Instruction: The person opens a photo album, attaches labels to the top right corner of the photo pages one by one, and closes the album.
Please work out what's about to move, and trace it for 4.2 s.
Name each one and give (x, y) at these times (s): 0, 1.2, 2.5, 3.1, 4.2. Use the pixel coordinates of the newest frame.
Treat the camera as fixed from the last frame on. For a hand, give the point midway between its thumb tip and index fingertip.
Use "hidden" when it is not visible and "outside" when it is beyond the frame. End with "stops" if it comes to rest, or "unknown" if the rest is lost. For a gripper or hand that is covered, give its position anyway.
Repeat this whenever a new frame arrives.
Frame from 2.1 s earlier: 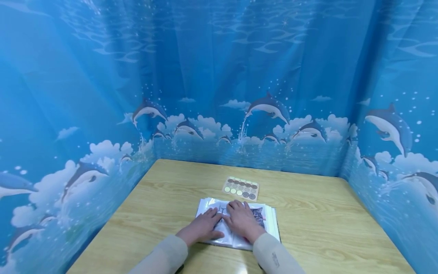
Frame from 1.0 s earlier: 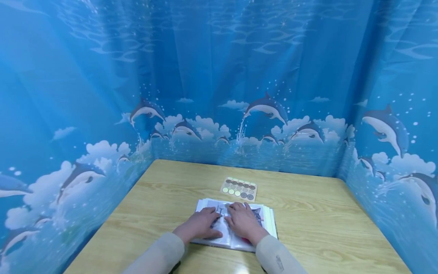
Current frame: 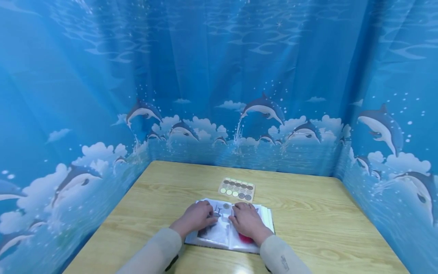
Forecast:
round grey-brown label: (242, 196) (242, 196) (242, 196) (242, 196) (247, 188)
left hand: (214, 220) (221, 201) (223, 188) (222, 193) (224, 188)
right hand: (230, 213) (243, 202) (256, 194) (255, 196) (258, 190)

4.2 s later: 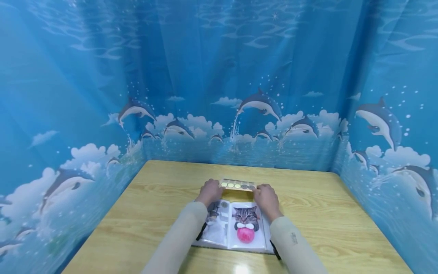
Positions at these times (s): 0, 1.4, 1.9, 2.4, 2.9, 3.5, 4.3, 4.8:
sheet of round stickers: (237, 185) (244, 179) (241, 180) (238, 178) (237, 182) (237, 183) stops
left hand: (221, 187) (227, 178) (229, 177) (241, 185) (239, 189) (239, 188) (237, 189) (240, 193)
right hand: (256, 188) (262, 188) (259, 189) (255, 190) (253, 196) (250, 200) (254, 196) (248, 197)

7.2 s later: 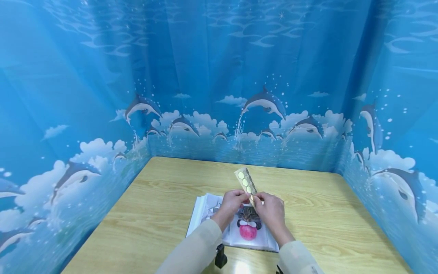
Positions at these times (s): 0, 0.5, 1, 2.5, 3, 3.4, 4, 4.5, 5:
sheet of round stickers: (246, 184) (248, 185) (240, 186) (224, 183) stops
round grey-brown label: hidden (261, 193) (262, 193) (266, 199) (265, 200) (265, 201) (263, 202) (261, 202) (259, 202)
left hand: (250, 195) (248, 194) (241, 190) (234, 191) (246, 212) (249, 225) stops
right hand: (254, 197) (259, 195) (264, 193) (269, 199) (269, 201) (267, 203) (265, 202) (263, 203) (261, 203)

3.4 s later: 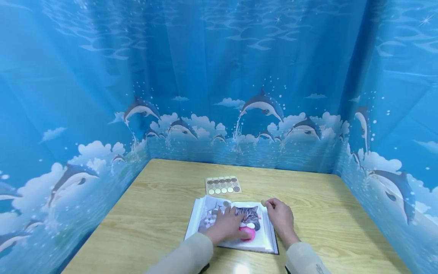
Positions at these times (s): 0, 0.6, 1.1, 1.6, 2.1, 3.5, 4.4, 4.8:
right hand: (266, 204) (264, 204) (261, 204) (259, 204) (256, 206) (252, 212) stops

